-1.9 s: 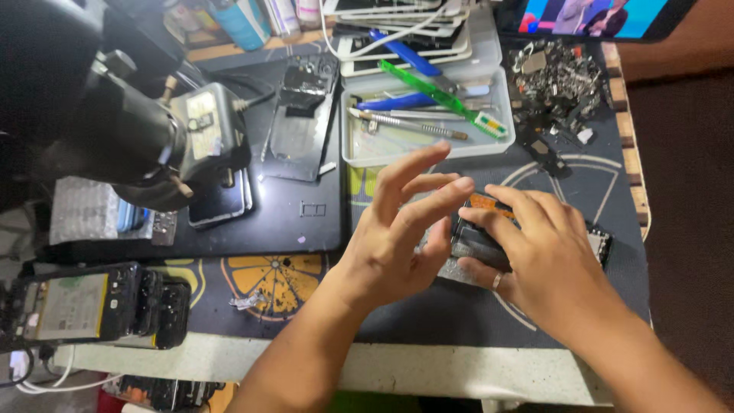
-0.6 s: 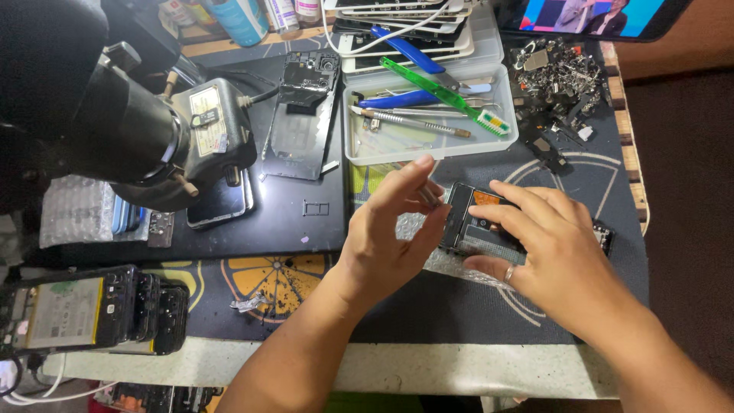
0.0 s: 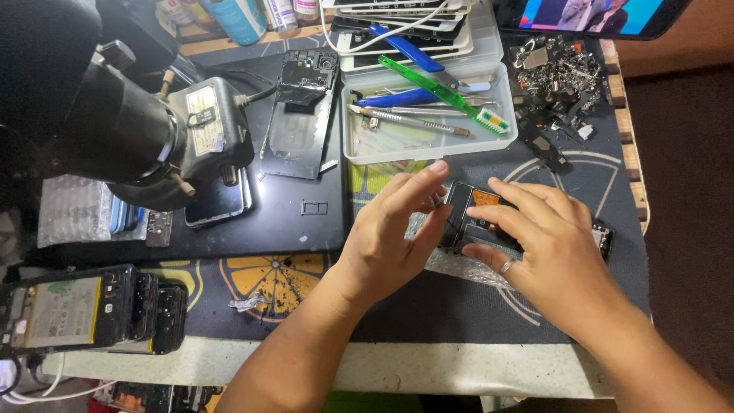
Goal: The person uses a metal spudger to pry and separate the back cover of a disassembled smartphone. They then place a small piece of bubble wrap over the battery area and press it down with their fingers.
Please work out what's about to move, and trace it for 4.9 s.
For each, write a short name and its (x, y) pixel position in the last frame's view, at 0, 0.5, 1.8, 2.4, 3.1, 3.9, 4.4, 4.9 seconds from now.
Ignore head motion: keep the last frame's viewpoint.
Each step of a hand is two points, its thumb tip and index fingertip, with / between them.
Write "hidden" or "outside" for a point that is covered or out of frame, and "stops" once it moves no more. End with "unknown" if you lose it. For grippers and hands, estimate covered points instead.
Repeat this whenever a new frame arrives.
left hand: (447, 208)/(436, 162) (448, 209)/(438, 169) (450, 217)/(428, 175) (456, 227)/(419, 174) (459, 227)/(459, 195) (458, 235)/(482, 205) (472, 238)/(492, 205) (470, 237)/(494, 216)

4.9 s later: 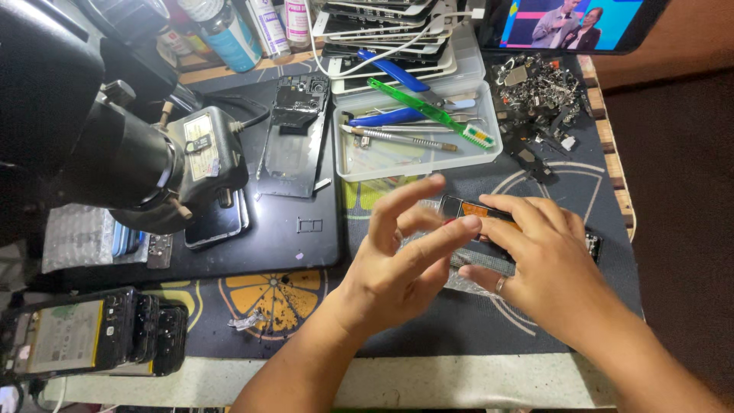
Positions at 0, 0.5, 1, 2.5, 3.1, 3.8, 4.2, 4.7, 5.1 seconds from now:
opened black smartphone with orange battery label: (516, 243) (517, 243) (519, 241) (518, 240) (514, 241) (507, 247) stops
left hand: (456, 248)/(474, 228) (450, 238)/(462, 209) (447, 245)/(468, 215) (439, 227)/(398, 173) (423, 212)/(386, 172) (428, 214)/(422, 182) (429, 226)/(431, 190) (426, 225)/(430, 185) (421, 224)/(434, 188)
right hand: (462, 277)/(475, 222) (464, 276)/(475, 219) (465, 277)/(471, 232) (474, 257)/(476, 243) (457, 275)/(460, 218) (453, 287)/(447, 230) stops

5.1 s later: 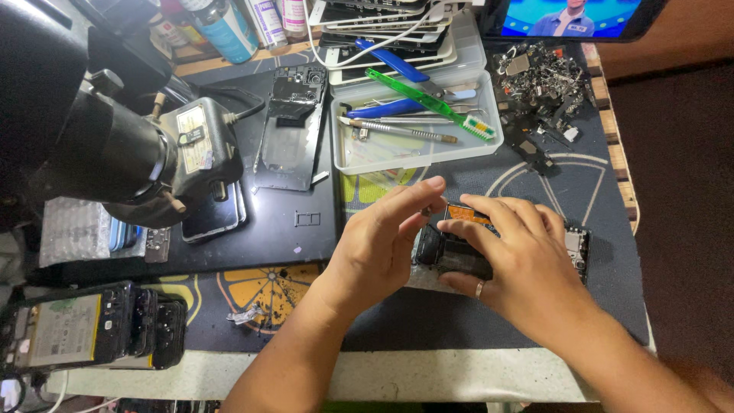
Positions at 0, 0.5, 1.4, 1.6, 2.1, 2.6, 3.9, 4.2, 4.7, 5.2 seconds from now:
metal precision screwdriver with red cap: (429, 209) (416, 210) (421, 215) (420, 210) (419, 212) (427, 212) (428, 219) (425, 217) (420, 212) (402, 206)
left hand: (419, 218)/(432, 182) (429, 214)/(416, 175) (435, 219)/(429, 182) (437, 218)/(424, 175) (438, 213)/(430, 176) (441, 221)/(429, 176) (432, 224)/(431, 189) (433, 224)/(436, 191) (431, 215)/(422, 181) (425, 211)/(374, 166)
right hand: (451, 284)/(448, 227) (449, 284)/(449, 227) (448, 284)/(449, 228) (448, 284)/(449, 229) (449, 283)/(447, 228) (450, 284)/(451, 228) (448, 284)/(452, 225) (445, 284)/(453, 224) (452, 267)/(451, 224) (452, 257)/(455, 230)

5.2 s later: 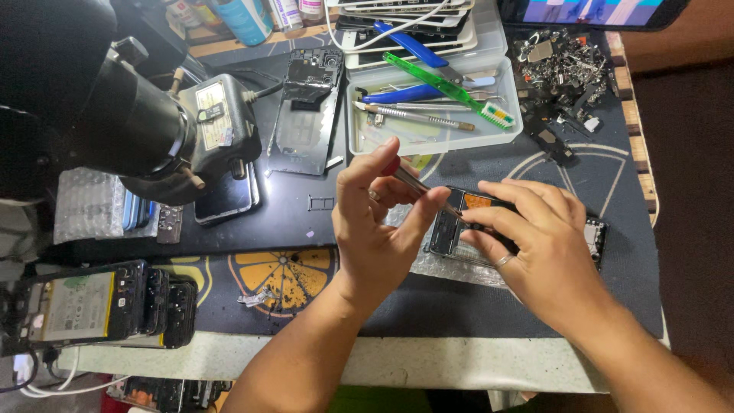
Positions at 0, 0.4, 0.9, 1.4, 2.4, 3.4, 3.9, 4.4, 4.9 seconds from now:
metal precision screwdriver with red cap: (417, 187) (416, 189) (436, 195) (444, 201) hidden (452, 199) (453, 207) (445, 200) (437, 193)
left hand: (440, 194)/(391, 144) (440, 197)/(391, 149) (447, 199)/(422, 166) (451, 202)/(440, 173) (460, 203)/(465, 166) (463, 205)/(462, 162) (457, 208)/(467, 174) (462, 210)/(476, 173) (462, 219)/(476, 182)
right hand: (464, 243)/(468, 215) (477, 229)/(473, 215) (467, 266)/(471, 200) (465, 268)/(468, 202) (464, 266)/(471, 203) (462, 268)/(471, 205) (461, 268)/(469, 210) (466, 267)/(473, 205) (467, 268)/(470, 208)

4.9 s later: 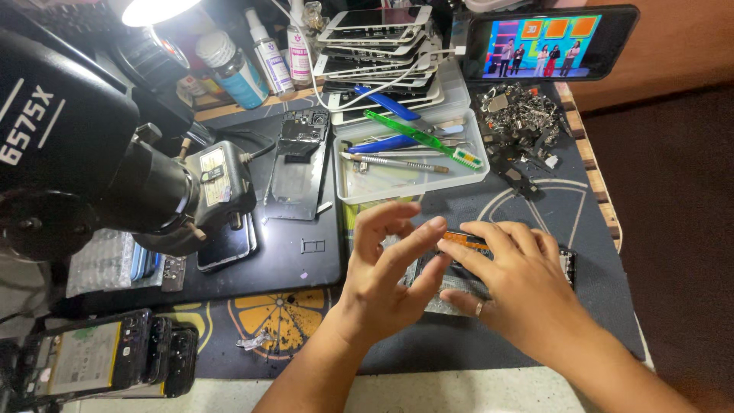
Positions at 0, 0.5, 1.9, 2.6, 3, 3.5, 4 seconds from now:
left hand: (433, 254)/(437, 222) (413, 231)/(382, 191) (424, 243)/(387, 200) (413, 226)/(392, 208) (412, 227)/(394, 207) (411, 227)/(398, 196) (411, 225)/(405, 199)
right hand: (445, 299)/(444, 243) (445, 300)/(442, 242) (454, 263)/(450, 246) (452, 314)/(441, 249) stops

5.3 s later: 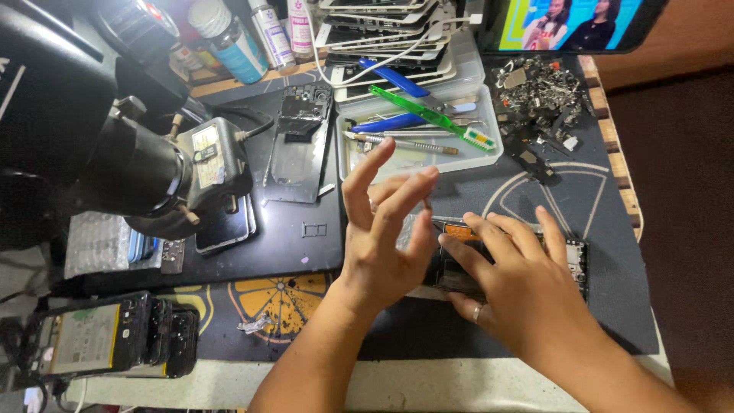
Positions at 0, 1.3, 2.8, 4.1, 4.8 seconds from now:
metal precision screwdriver with red cap: (427, 204) (420, 208) (415, 206) (411, 213) (406, 210)
left hand: (426, 203)/(426, 169) (423, 211)/(411, 171) (423, 208)/(408, 169) (439, 227)/(389, 177) (434, 223)/(385, 176)
right hand: (455, 299)/(445, 236) (450, 301)/(440, 236) (449, 301)/(436, 243) (457, 258)/(474, 243) (458, 253)/(468, 238)

